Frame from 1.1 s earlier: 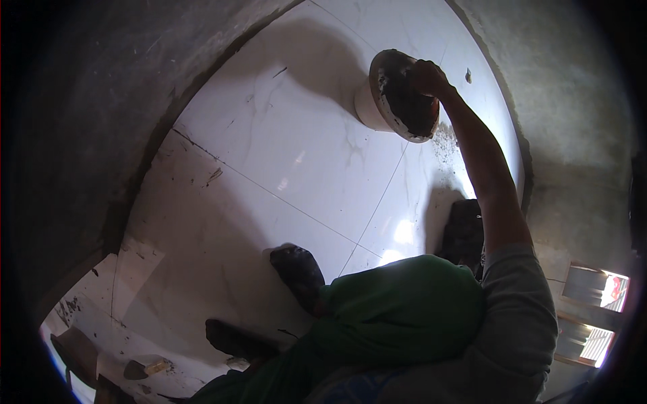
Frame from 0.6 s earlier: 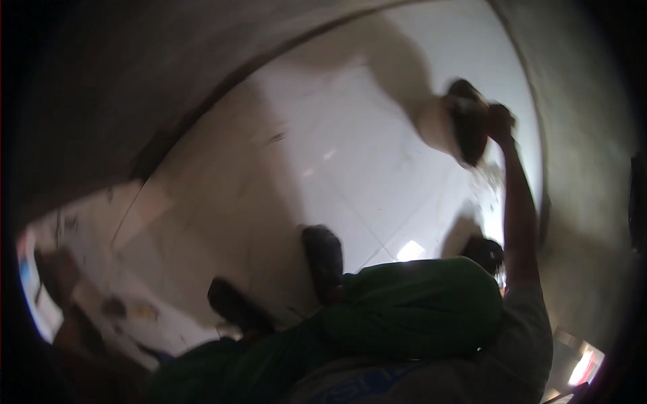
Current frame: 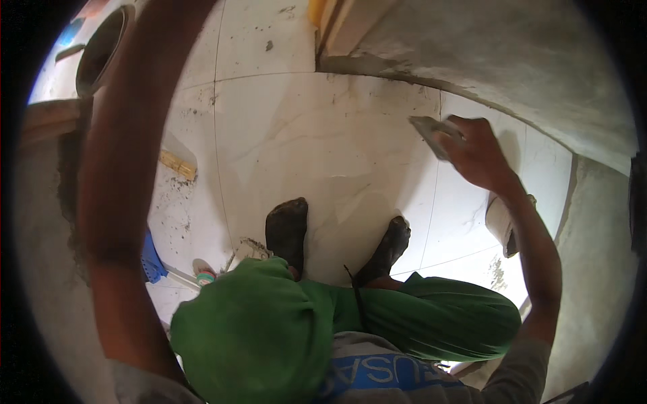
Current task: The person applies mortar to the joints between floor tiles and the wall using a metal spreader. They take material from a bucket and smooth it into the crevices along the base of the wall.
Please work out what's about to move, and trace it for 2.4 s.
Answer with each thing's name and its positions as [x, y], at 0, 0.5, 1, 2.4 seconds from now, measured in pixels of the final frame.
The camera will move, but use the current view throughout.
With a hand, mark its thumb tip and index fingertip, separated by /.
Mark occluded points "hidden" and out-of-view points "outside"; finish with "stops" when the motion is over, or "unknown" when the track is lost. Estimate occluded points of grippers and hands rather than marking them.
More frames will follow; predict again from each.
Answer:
flat metal spreader: [433, 134] [357, 77] [355, 69] [370, 83]
left hand: outside [158, 220]/[155, 216] [170, 212]/[164, 212] [171, 210]/[163, 214]
right hand: [441, 137]/[442, 132] [369, 83]/[365, 77] [369, 74]/[370, 72] [376, 93]/[382, 88]

